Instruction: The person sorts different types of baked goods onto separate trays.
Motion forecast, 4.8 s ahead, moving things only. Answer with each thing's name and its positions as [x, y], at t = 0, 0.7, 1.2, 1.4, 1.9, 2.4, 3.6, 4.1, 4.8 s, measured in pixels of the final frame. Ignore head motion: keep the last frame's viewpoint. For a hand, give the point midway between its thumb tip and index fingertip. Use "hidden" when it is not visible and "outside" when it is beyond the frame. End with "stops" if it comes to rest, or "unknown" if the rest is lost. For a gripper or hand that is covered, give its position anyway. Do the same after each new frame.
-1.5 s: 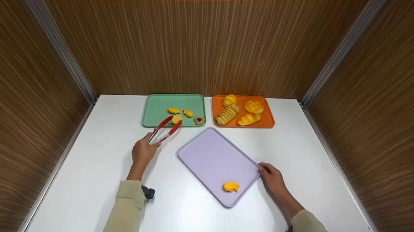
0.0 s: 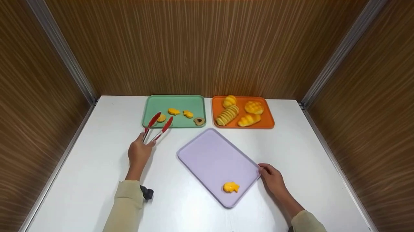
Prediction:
red-tipped metal tongs: [155, 129] [180, 143] [197, 159] [202, 166] [208, 183] [209, 184] [204, 173] [188, 154] [171, 137]
orange fish-shaped pastry: [231, 188] [231, 188] [231, 188] [231, 188] [231, 188] [231, 188] [225, 172] [207, 147] [185, 127]
left hand: [154, 136] [175, 149] [190, 164] [194, 169] [199, 181] [202, 182] [196, 173] [181, 157] [166, 142]

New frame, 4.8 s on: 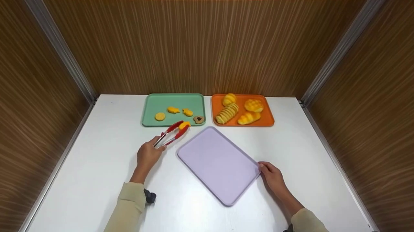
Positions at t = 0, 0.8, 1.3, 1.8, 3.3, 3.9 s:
red-tipped metal tongs: [170, 135] [166, 127] [166, 126] [166, 128] [151, 149] [152, 149]
orange fish-shaped pastry: [184, 125] [177, 117] stops
left hand: [166, 140] [163, 132] [163, 132] [163, 135] [150, 155] [151, 156]

